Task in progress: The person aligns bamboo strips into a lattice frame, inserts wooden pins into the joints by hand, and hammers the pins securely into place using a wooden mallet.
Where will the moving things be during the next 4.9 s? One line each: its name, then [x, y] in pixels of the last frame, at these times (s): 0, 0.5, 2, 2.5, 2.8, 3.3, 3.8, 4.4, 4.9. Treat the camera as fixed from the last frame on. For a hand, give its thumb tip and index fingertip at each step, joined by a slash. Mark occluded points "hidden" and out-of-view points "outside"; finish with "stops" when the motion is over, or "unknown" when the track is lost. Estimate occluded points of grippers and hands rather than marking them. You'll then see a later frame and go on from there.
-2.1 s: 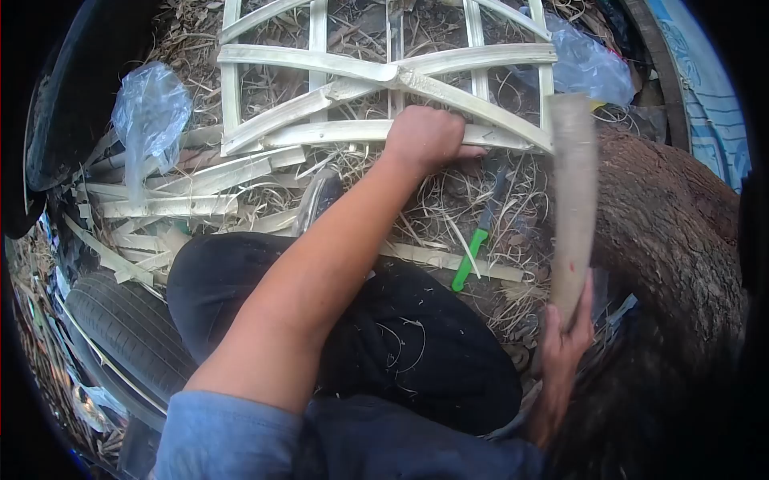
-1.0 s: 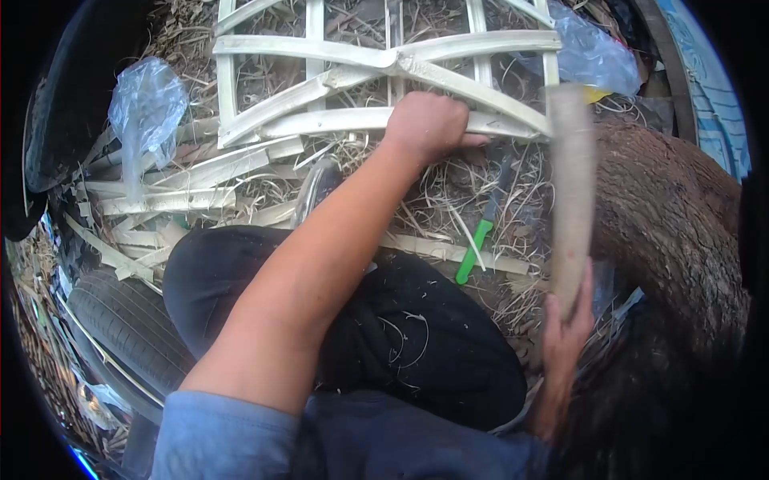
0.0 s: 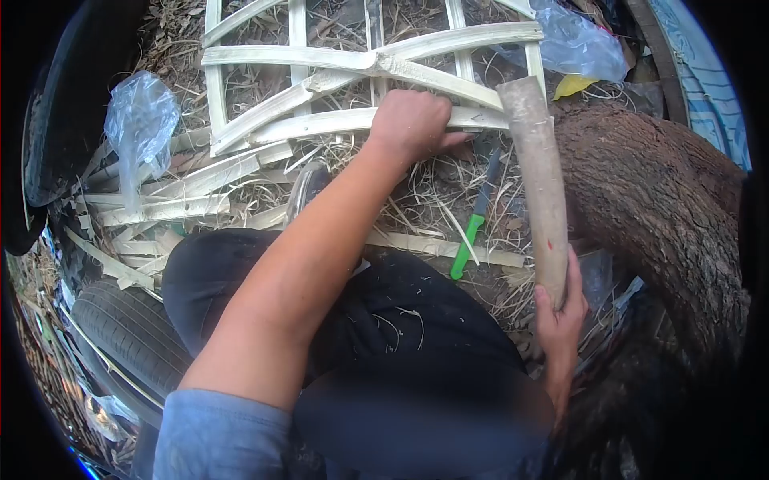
bamboo lattice frame: [374, 34] [373, 29] [375, 37] [374, 38] [376, 38] [376, 43] [379, 29] outside outside
thick bamboo stick mallet: [544, 198] [557, 205] [570, 202] [541, 206] [516, 212] [515, 209] [566, 231] [528, 294] [545, 306]
left hand: [464, 139]/[427, 125] [459, 138]/[427, 126] [453, 147]/[424, 123] [453, 154]/[424, 122] [451, 154]/[422, 123] [449, 154]/[423, 125] [456, 133]/[432, 113] [464, 75]/[452, 35] [443, 82]/outside
right hand: [541, 287]/[570, 246] [539, 287]/[570, 251] [531, 295]/[565, 260] [530, 296]/[559, 261] [521, 291]/[542, 258] [522, 289]/[552, 255] [555, 316]/[583, 288] [521, 345]/[537, 328] [547, 334]/[585, 310]

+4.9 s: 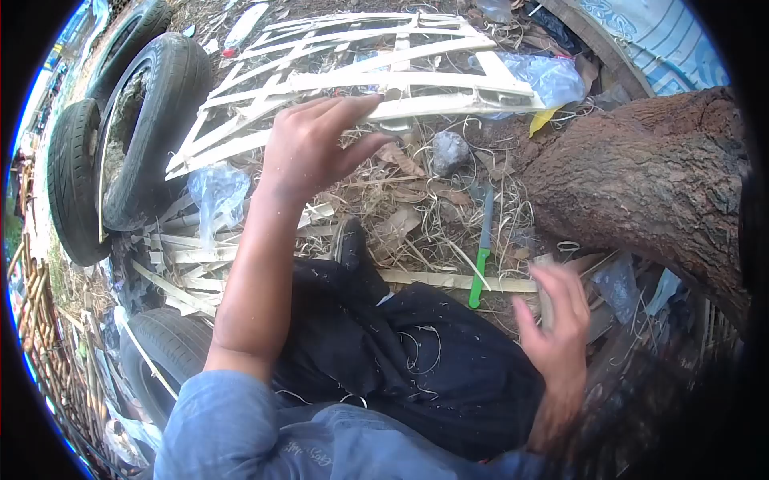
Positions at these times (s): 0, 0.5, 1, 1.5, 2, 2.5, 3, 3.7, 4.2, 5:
bamboo lattice frame: [354, 60] [298, 59] [290, 62] [345, 91] [364, 83] [370, 91] [369, 90] [369, 91] stops
left hand: [384, 139]/[378, 98] [374, 141]/[360, 106] [375, 138]/[355, 111] [421, 193]/[401, 167] [449, 173]/[423, 153] [438, 167]/[415, 156] stops
right hand: [519, 300]/[537, 264] [410, 138]/[396, 90] [406, 137]/[392, 92] [476, 180]/[495, 183] [474, 143]/[475, 142] [469, 148]/[470, 153] [462, 142]/[462, 161] [455, 146]/[456, 160] [447, 145]/[460, 152] [446, 145]/[458, 151]

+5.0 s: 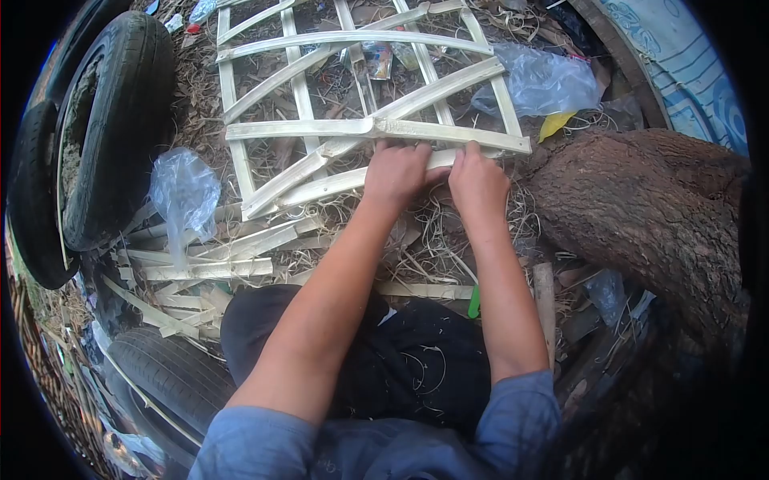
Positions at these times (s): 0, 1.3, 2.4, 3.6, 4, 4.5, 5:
thick bamboo stick mallet: [546, 314] hidden hidden [559, 346] [524, 230] [513, 225] [526, 221]
left hand: [446, 169]/[417, 162] [444, 170]/[417, 164] [439, 173]/[415, 167] [434, 183]/[410, 157] stops
right hand: [458, 151]/[469, 157] [457, 151]/[467, 158] [450, 155]/[456, 157] [560, 402]/[580, 388] [539, 322]/[557, 295] [538, 308]/[553, 279] [534, 308]/[551, 280]

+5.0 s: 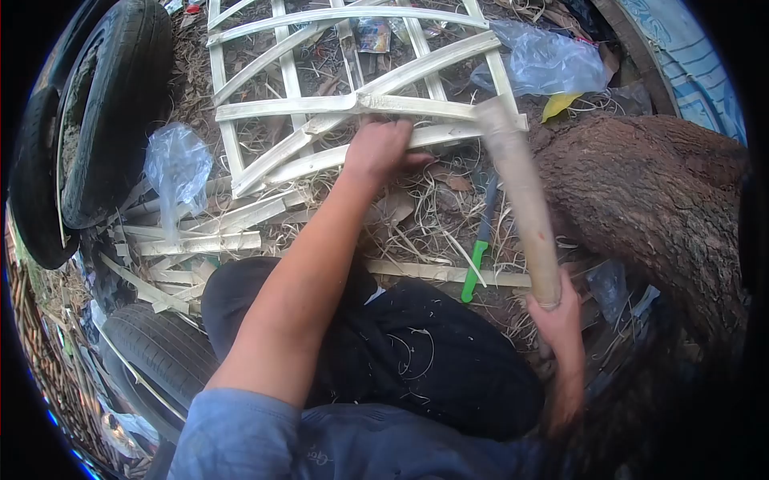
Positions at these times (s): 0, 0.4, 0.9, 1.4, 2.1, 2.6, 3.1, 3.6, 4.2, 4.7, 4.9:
bamboo lattice frame: [352, 60] [352, 63] [354, 65] [351, 64] [351, 69] [352, 71] [351, 73] [350, 75] [352, 78] [350, 69] [338, 42]
thick bamboo stick mallet: [526, 204] [528, 196] [593, 193] [499, 205] [529, 189] [523, 195] [526, 206] [537, 193] [490, 213] [556, 207] [611, 274]
left hand: [427, 159]/[401, 136] [425, 160]/[399, 137] [409, 148]/[399, 138] [419, 158]/[400, 139] [420, 162]/[400, 136] [418, 163]/[399, 142] [418, 159]/[398, 139] [411, 167]/[396, 142] [414, 167]/[401, 145] [414, 162]/[397, 140] [418, 149]/[394, 113]
right hand: [530, 296]/[549, 266] [532, 289]/[549, 265] [534, 301]/[558, 275] [516, 301]/[537, 272] [521, 303]/[548, 275] [517, 290]/[539, 269] [512, 296]/[541, 273] [517, 289]/[541, 267] [512, 294]/[531, 263] [529, 316]/[561, 289] [554, 370]/[590, 354]

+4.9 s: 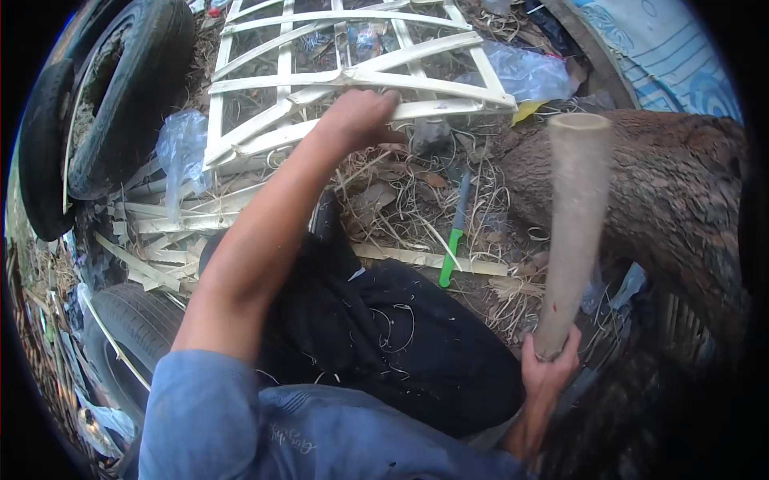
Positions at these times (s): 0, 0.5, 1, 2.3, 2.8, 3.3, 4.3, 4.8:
bamboo lattice frame: [342, 50] outside outside [348, 66] [349, 69] [350, 70] [348, 73] [347, 77]
thick bamboo stick mallet: [574, 240] [593, 297] [587, 304] [461, 202] [519, 197] [494, 214] [494, 195] [492, 195]
left hand: [400, 139]/[382, 110] [336, 35]/[289, 7] [352, 59]/[299, 33] [407, 164]/[386, 145] [403, 160]/[385, 145] [405, 155]/[389, 139] [402, 157]/[394, 137] [400, 160]/[396, 138]
right hand: [531, 336]/[564, 318] [552, 378]/[582, 366] [544, 385]/[576, 375] [482, 270]/[502, 243] [504, 273]/[520, 250] [509, 288]/[526, 262] [527, 257]/[542, 225] [511, 252]/[524, 226]

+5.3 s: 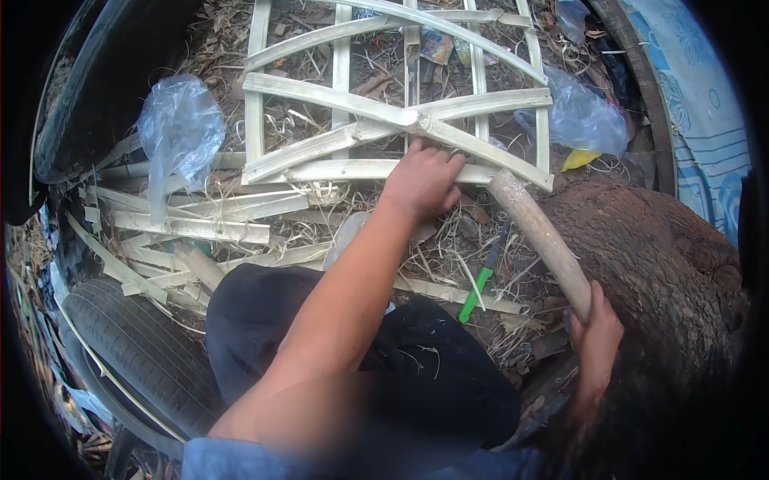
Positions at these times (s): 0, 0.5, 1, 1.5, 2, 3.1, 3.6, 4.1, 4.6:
bamboo lattice frame: [411, 74] [380, 82] [351, 81] [351, 86] [346, 89] [408, 82] [424, 77] stops
thick bamboo stick mallet: [548, 242] [534, 255] [539, 265] [519, 262] [512, 262] [549, 318] [538, 328] [550, 355] [550, 355]
green-handled knife: [487, 269] [487, 269] [487, 269] [487, 269] [487, 269] [487, 269] [487, 269] [500, 284] [514, 256]
left hand: [452, 192]/[449, 168] [419, 205]/[415, 182] [357, 198]/[376, 185] [359, 202]/[385, 188] [358, 202]/[380, 192] [441, 198]/[440, 182] [450, 186]/[449, 159] [454, 185]/[443, 164] [454, 186]/[443, 165]
right hand: [575, 317]/[596, 281] [584, 322]/[593, 289] [583, 353]/[587, 319] [586, 341]/[589, 310] [547, 348]/[553, 306] [541, 375]/[554, 354] [541, 355]/[556, 355] [497, 305]/[501, 301] [524, 271]/[511, 289]

